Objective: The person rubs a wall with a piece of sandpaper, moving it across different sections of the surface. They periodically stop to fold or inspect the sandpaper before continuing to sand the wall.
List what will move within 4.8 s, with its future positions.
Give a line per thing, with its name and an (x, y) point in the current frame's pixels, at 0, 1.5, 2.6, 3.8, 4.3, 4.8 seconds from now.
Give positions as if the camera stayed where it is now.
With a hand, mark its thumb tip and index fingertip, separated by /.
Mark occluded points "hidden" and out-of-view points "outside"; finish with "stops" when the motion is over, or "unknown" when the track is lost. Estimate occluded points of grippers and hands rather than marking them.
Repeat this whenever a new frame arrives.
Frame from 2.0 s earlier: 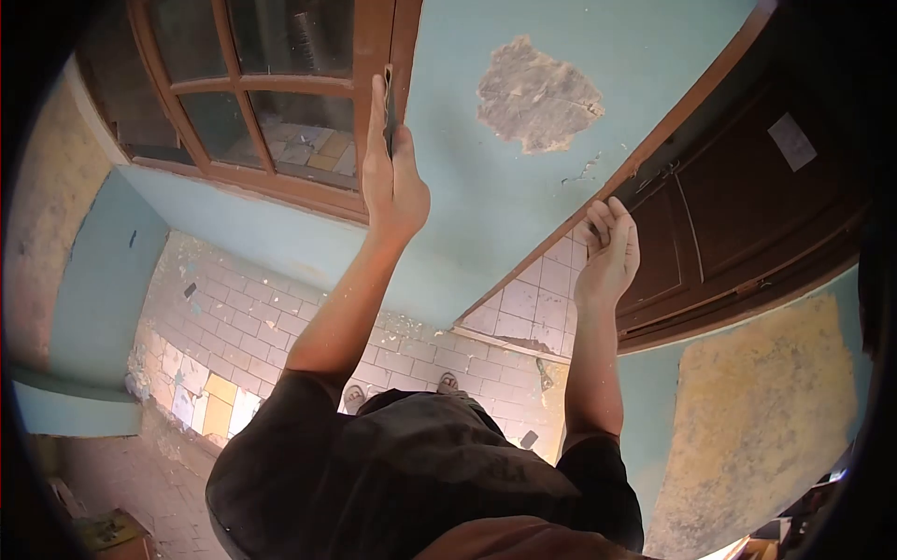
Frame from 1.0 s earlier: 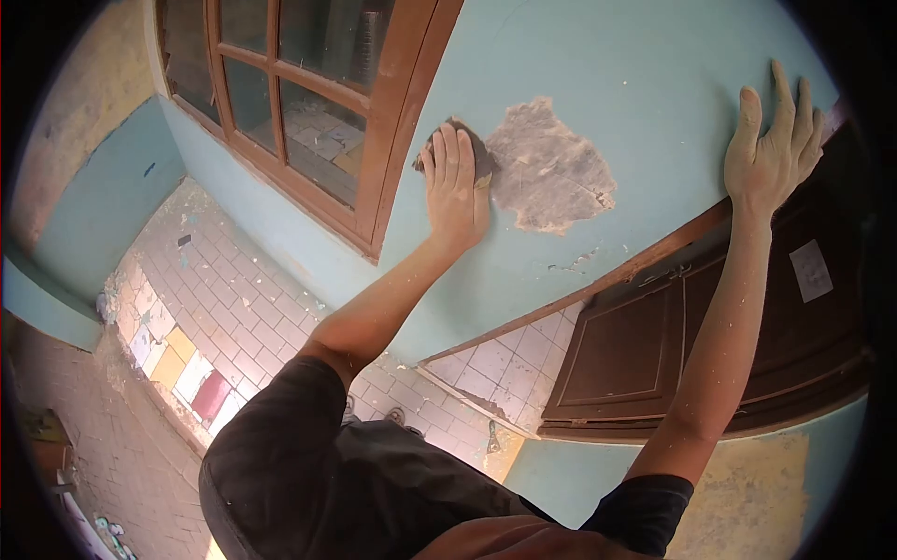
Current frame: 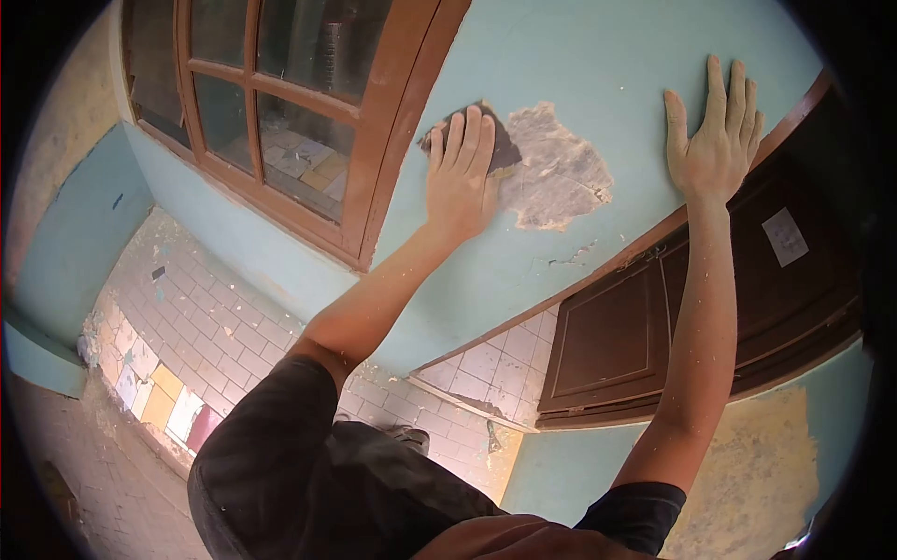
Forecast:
dark sandpaper sheet: (471, 139) (497, 40) (463, 108) (459, 166) (489, 122) (503, 163)
left hand: (497, 163)/(492, 113) (525, 91)/(498, 33) (487, 148)/(476, 100) (473, 194)/(475, 151) (505, 175)/(510, 130) (508, 206)/(524, 165)
right hand: (668, 90)/(709, 56) (700, 101)/(719, 79) (605, 88)/(649, 38) (594, 91)/(643, 53) (598, 94)/(640, 59) (614, 93)/(652, 60)

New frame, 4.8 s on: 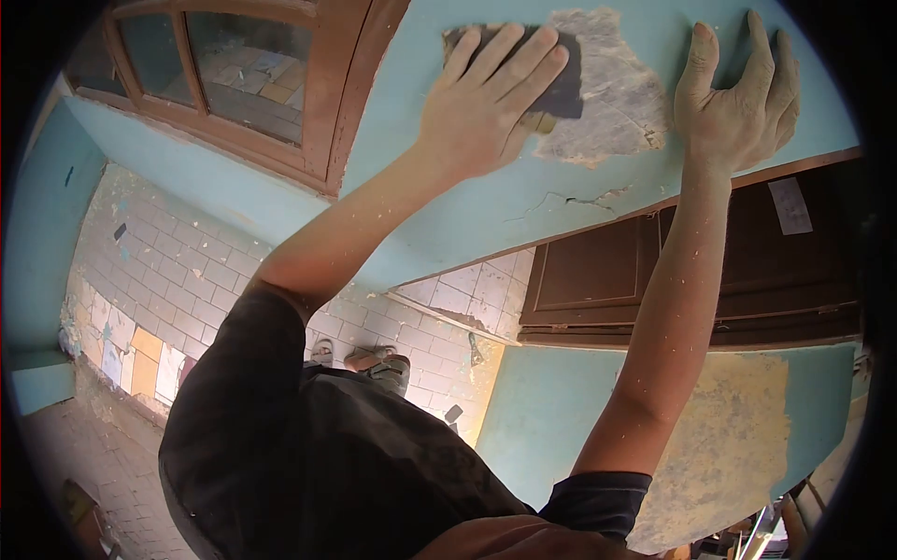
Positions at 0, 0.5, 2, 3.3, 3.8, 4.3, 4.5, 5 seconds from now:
dark sandpaper sheet: (519, 73) (577, 52) (586, 147) (553, 176) (584, 137) (533, 212) (531, 233) (686, 150)
left hand: (520, 126)/(548, 78) (561, 117)/(596, 76) (563, 166)/(616, 142) (539, 196)/(593, 173) (562, 169)/(615, 142) (542, 180)/(543, 196) (524, 205)/(515, 208) (485, 63)/(488, 12)
right hand: (702, 28)/(756, 16) (712, 35)/(761, 24) (713, 42)/(758, 31) (711, 53)/(747, 41) (683, 69)/(724, 53) (569, 220)/(559, 180) (546, 236)/(534, 200) (639, 147)/(701, 133)

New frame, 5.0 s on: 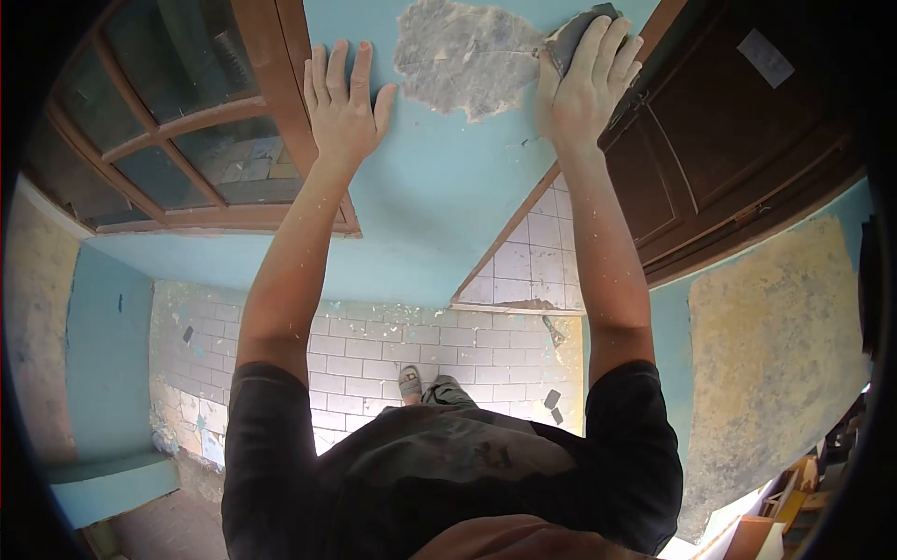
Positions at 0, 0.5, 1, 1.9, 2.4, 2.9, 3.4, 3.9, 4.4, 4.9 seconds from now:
dark sandpaper sheet: (582, 45) (588, 76) (522, 152) (458, 229) (456, 237) (451, 245) (444, 250) (444, 237) (426, 227) (443, 215)
left hand: (392, 77)/(369, 42) (381, 89)/(367, 52) (386, 181)/(376, 160) (390, 225)/(383, 216) (374, 229)/(366, 217) (370, 232)/(364, 222) stops
right hand: (547, 68)/(579, 23) (546, 84)/(590, 59) (495, 146)/(518, 125) (441, 230)/(445, 216) (445, 230)/(452, 215) (434, 239)/(439, 226) (430, 242)/(432, 230) (429, 229)/(433, 217) (410, 220)/(413, 208) (421, 210)/(431, 195)

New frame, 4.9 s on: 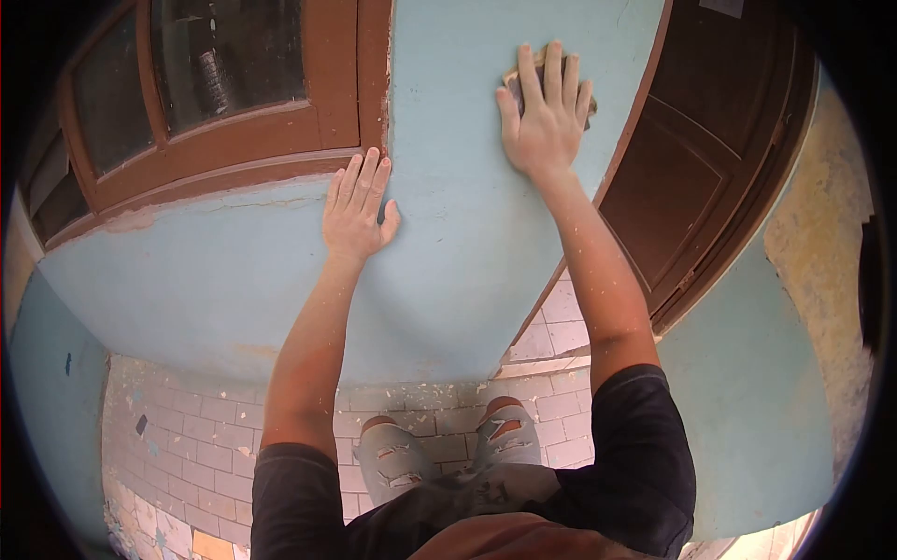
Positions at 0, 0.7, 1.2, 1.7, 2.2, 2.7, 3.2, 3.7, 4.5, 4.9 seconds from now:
dark sandpaper sheet: (547, 88) (503, 154) (500, 203) (500, 218) (506, 234) (518, 236) (527, 221) (573, 146) (562, 159) (503, 229)
right hand: (506, 90)/(526, 51) (468, 155)/(468, 116) (471, 198)/(471, 165) (470, 218)/(469, 188) (479, 223)/(479, 194) (484, 229)/(490, 200) (500, 209)/(512, 178) (536, 149)/(553, 119) (530, 179)/(532, 145) (475, 232)/(468, 205)

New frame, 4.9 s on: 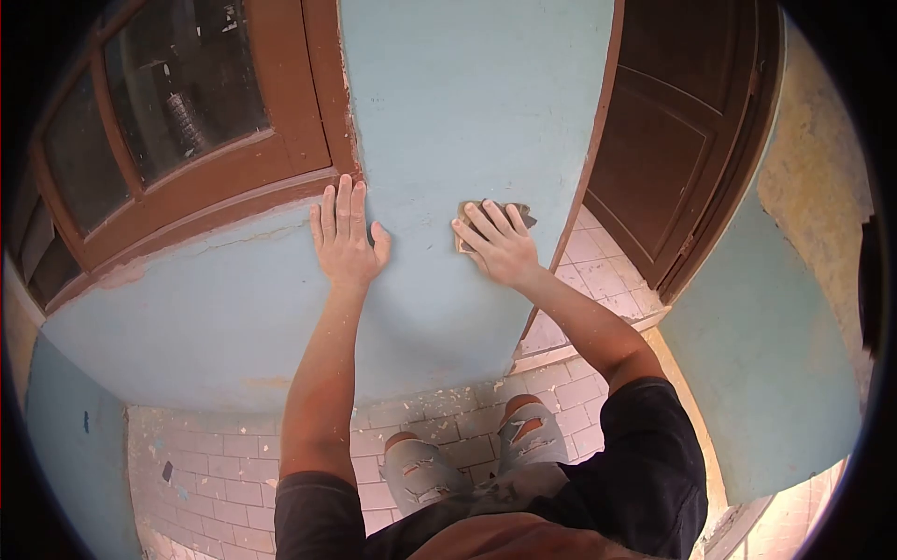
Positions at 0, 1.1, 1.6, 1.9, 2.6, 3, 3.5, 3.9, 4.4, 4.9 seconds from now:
dark sandpaper sheet: (492, 225) (497, 184) (511, 196) (422, 116) outside (408, 15) outside (404, 43) (391, 28) (442, 34)
left hand: (370, 226)/(357, 186) (371, 225)/(358, 183) (477, 163)/(484, 152) (424, 92)/(413, 81) (422, 34)/outside (431, 53)/outside (428, 32)/outside (427, 80)/(428, 20) (416, 67)/(410, 5) (464, 85)/(463, 21)
right hand: (464, 233)/(453, 207) (470, 212)/(465, 182) (534, 163)/(520, 146) (527, 110)/(544, 87) (534, 48)/(563, 7) (536, 52)/(561, 10) (540, 53)/(562, 15) (542, 54)/(562, 18) (542, 64)/(560, 29) (544, 78)/(559, 43)

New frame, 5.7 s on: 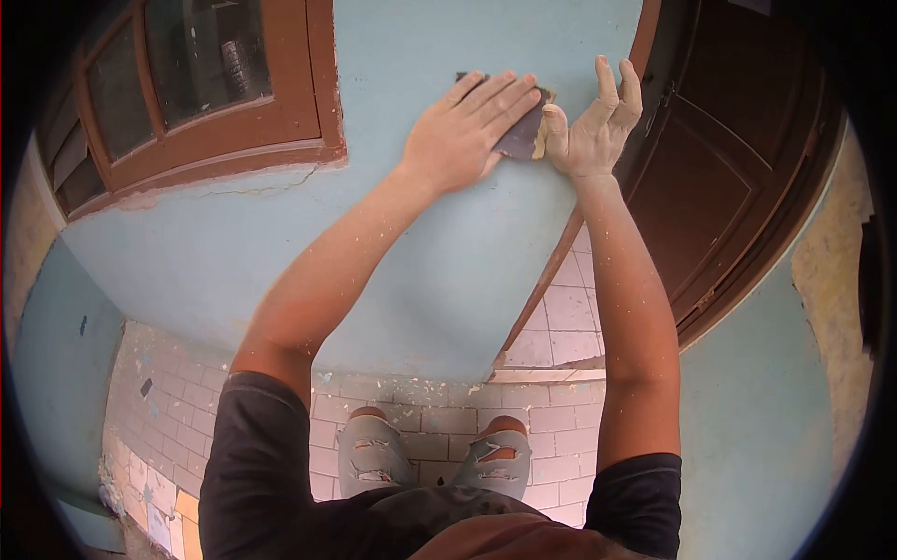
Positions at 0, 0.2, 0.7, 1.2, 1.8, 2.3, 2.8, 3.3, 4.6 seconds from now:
dark sandpaper sheet: (507, 116) (503, 18) (382, 104) (387, 182) (400, 117) (455, 65) (491, 81) (485, 159) (516, 96)
left hand: (499, 137)/(529, 85) (496, 81)/(507, 24) (397, 122)/(386, 70) (400, 182)/(380, 137) (413, 148)/(401, 93) (474, 115)/(464, 52) (480, 133)/(487, 33) (413, 94)/(426, 11) (401, 80)/(430, 12)
right hand: (539, 103)/(595, 60) (541, 104)/(597, 62) (540, 104)/(581, 63) (547, 99)/(580, 64) (541, 101)/(573, 68) (544, 103)/(577, 69) (461, 112)/(469, 56) (448, 180)/(467, 144) (477, 118)/(502, 80)

